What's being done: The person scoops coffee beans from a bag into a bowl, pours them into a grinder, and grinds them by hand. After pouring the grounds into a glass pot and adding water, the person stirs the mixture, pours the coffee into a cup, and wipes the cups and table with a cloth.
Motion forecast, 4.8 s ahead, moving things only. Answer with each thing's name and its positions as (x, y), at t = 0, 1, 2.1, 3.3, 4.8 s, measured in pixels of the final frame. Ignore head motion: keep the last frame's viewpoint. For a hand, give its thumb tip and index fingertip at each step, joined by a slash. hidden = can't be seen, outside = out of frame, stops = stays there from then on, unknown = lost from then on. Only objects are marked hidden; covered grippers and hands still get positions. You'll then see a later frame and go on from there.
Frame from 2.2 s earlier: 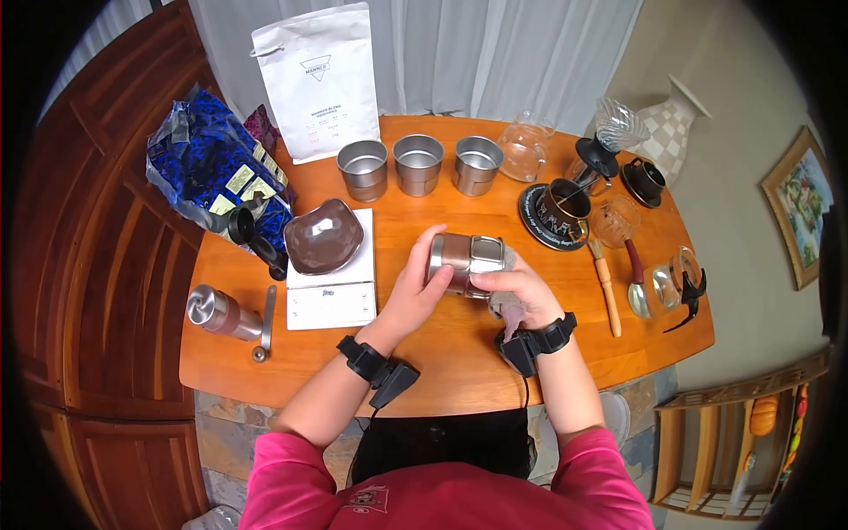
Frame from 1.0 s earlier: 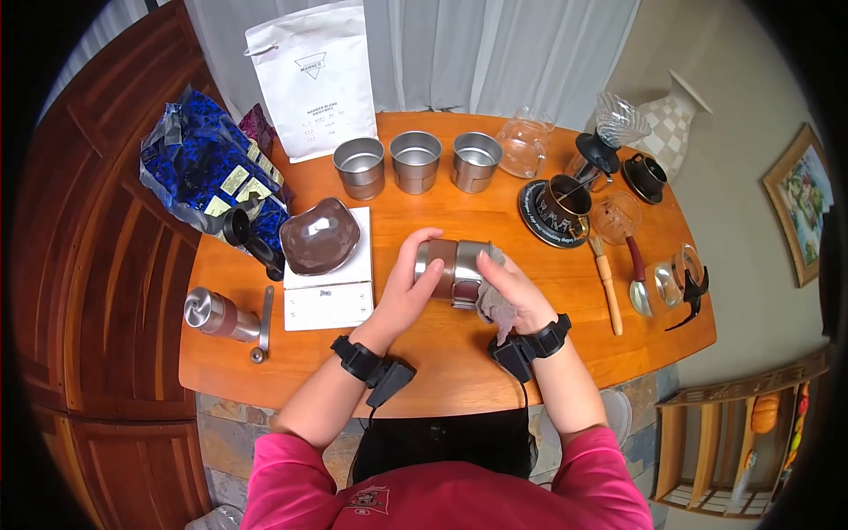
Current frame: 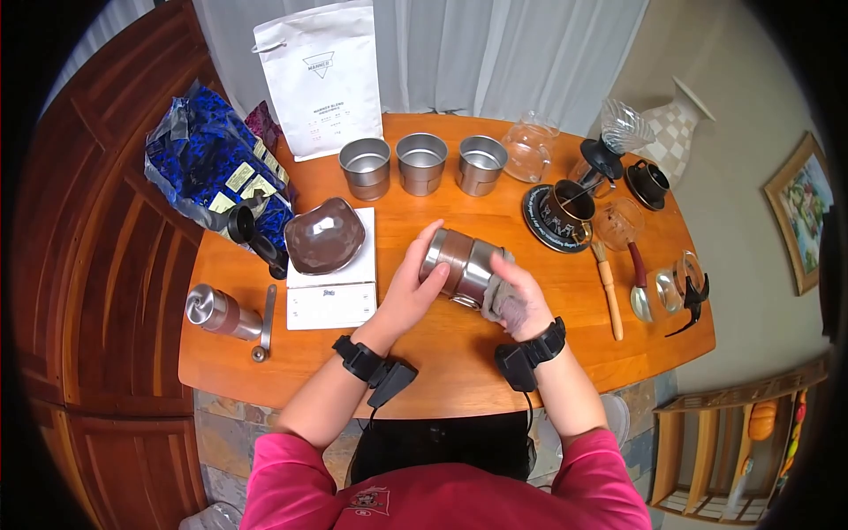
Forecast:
pink and grey cloth: (502, 297) (502, 330) (508, 308) (496, 311) (506, 302)
right hand: (491, 261)/(469, 248) (464, 316)/(450, 259) (476, 274)/(461, 251) (469, 296)/(455, 260) (484, 265)/(467, 250)

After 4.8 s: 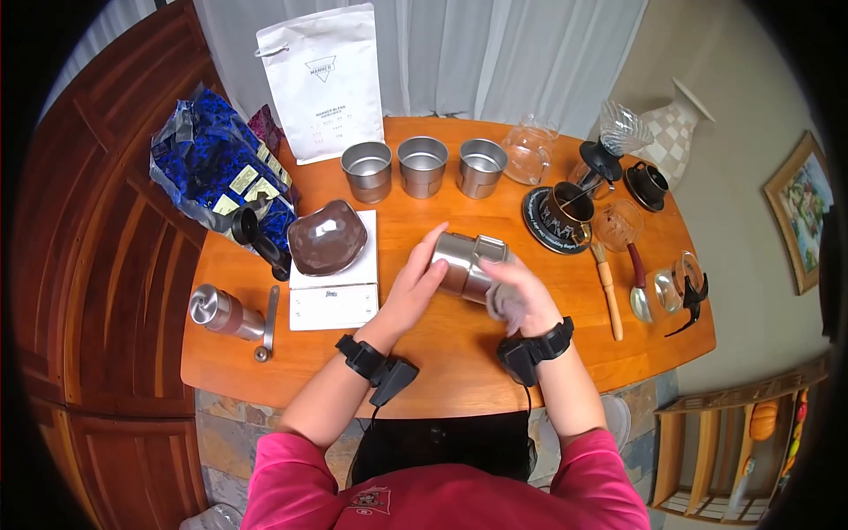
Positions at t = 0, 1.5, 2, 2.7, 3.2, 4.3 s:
steel cup with brown sleeve: (468, 266) (451, 246) (443, 237) (443, 234) (429, 245) (444, 261)
pink and grey cloth: (506, 302) (446, 250) (476, 237) (480, 242) (443, 246) (472, 245)
left hand: (443, 260)/(444, 226) (428, 244)/(448, 239) (417, 245)/(450, 235) (431, 254)/(438, 225) (428, 265)/(432, 231) (445, 272)/(431, 232)
right hand: (484, 266)/(467, 251) (461, 296)/(438, 263) (477, 277)/(470, 229) (479, 266)/(490, 212) (468, 294)/(445, 249) (487, 259)/(474, 228)

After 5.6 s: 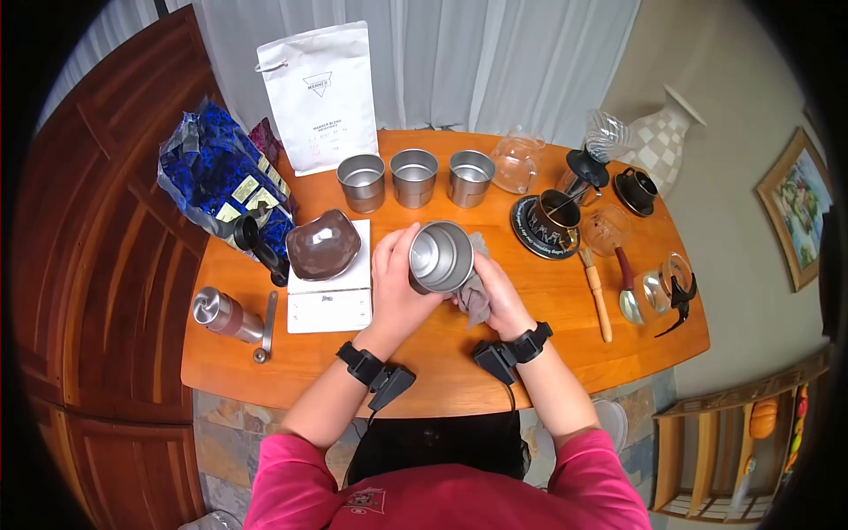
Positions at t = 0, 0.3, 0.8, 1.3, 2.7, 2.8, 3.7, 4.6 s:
steel cup with brown sleeve: (440, 260) (444, 267) (435, 255) (428, 253) (444, 277) (438, 271) (440, 269) (446, 259)
pink and grey cloth: (474, 289) (482, 274) (472, 290) (471, 284) (479, 299) (480, 273) (479, 291) (492, 279)
left hand: (443, 282)/(413, 224) (454, 297)/(427, 236) (418, 261)/(421, 240) (448, 286)/(399, 228) (442, 302)/(458, 254) (438, 298)/(448, 245) (434, 271)/(416, 232) (440, 278)/(419, 226)
right hand: (474, 249)/(452, 255) (484, 240)/(466, 237) (479, 244)/(446, 252) (480, 243)/(455, 250) (464, 274)/(450, 264) (478, 255)/(460, 248) (452, 311)/(443, 261) (489, 246)/(476, 234)

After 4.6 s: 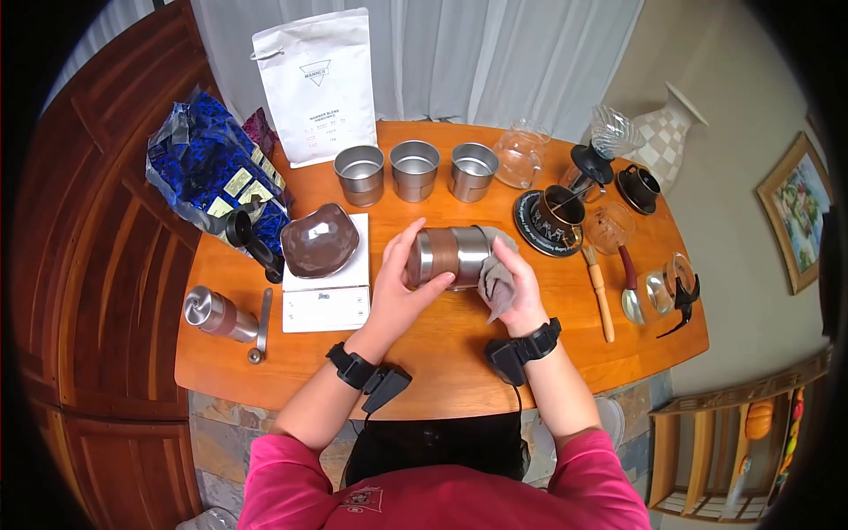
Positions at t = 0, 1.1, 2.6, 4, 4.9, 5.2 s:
steel cup with brown sleeve: (449, 257) (444, 273) (472, 290) (312, 142) (323, 163) (322, 164)
pink and grey cloth: (497, 278) (458, 303) (477, 281) (488, 245) (483, 248) (481, 250)
left hand: (442, 276)/(421, 221) (404, 241)/(430, 249) (462, 315)/(460, 237) (322, 146)/(305, 144) (326, 169)/(308, 165) (348, 186)/(345, 140)
right hand: (495, 244)/(480, 231) (439, 319)/(439, 283) (453, 298)/(452, 281) (521, 224)/(511, 221) (512, 228)/(502, 224) (510, 229)/(499, 225)

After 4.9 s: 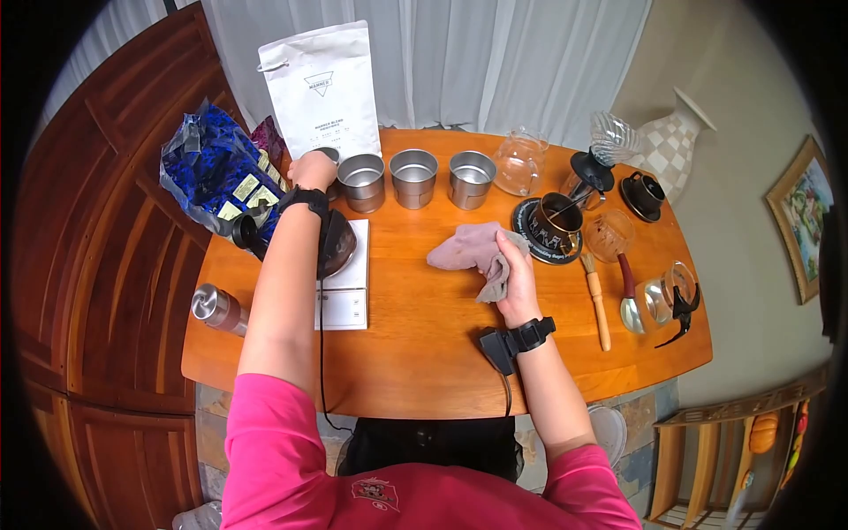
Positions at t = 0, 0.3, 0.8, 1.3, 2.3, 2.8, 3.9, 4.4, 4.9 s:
steel cup with brown sleeve: (362, 183) (365, 182) (369, 172) (416, 159) (441, 245) (457, 243) (453, 270) stops
pink and grey cloth: (474, 254) (473, 256) (478, 254) (470, 254) (485, 268) (480, 294) (473, 312) (476, 303) (474, 321)
left hand: (330, 177)/(314, 172) (348, 193)/(347, 149) (372, 177)/(361, 145) (416, 184)/(405, 108) (437, 269)/(435, 209) (454, 281)/(424, 208) (433, 245)/(442, 250) (427, 242)/(437, 241) (428, 242)/(436, 244)
right hand: (503, 235)/(494, 231) (501, 236)/(491, 232) (497, 240)/(492, 234) (502, 232)/(486, 232) (502, 232)/(492, 222) (482, 255)/(478, 235) (465, 297)/(443, 276) (466, 268)/(453, 251) (436, 316)/(432, 259)

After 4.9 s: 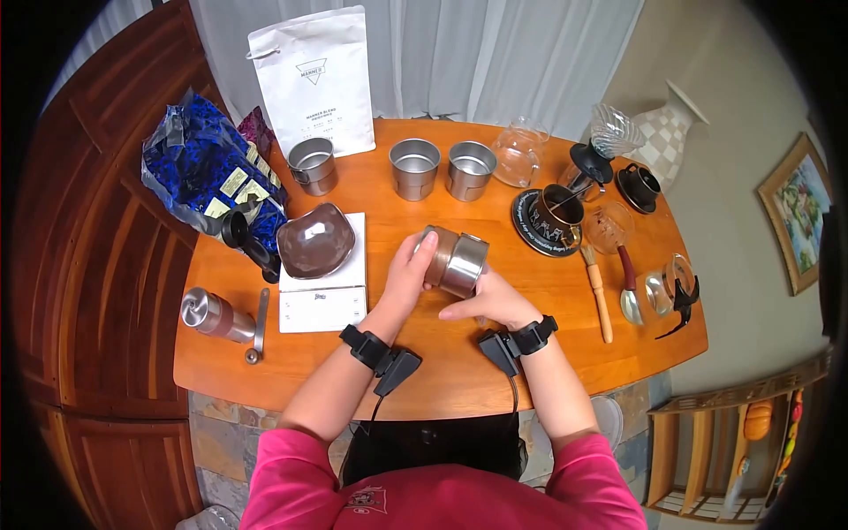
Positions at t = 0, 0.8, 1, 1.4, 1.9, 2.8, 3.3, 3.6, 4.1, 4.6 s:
steel cup with brown sleeve: (452, 260) (454, 259) (457, 257) (456, 251) (462, 255) (472, 256) stops
pink and grey cloth: (482, 318) (484, 315) (492, 309) (493, 300) (492, 301) (503, 291) (496, 303) stops
left hand: (432, 236)/(437, 238) (437, 238)/(443, 239) (438, 243)/(436, 235) (438, 246)/(430, 221) (445, 252)/(439, 220) (460, 265)/(449, 218) (448, 251)/(444, 240) (459, 259)/(453, 221) (448, 252)/(441, 234) (452, 255)/(446, 217)
right hand: (443, 314)/(436, 254) (446, 306)/(442, 266) (457, 286)/(455, 252) (462, 294)/(456, 239) (484, 252)/(473, 236) (501, 235)/(483, 234) (473, 253)/(470, 243) (482, 255)/(471, 238) (475, 259)/(466, 244) (486, 256)/(471, 239)

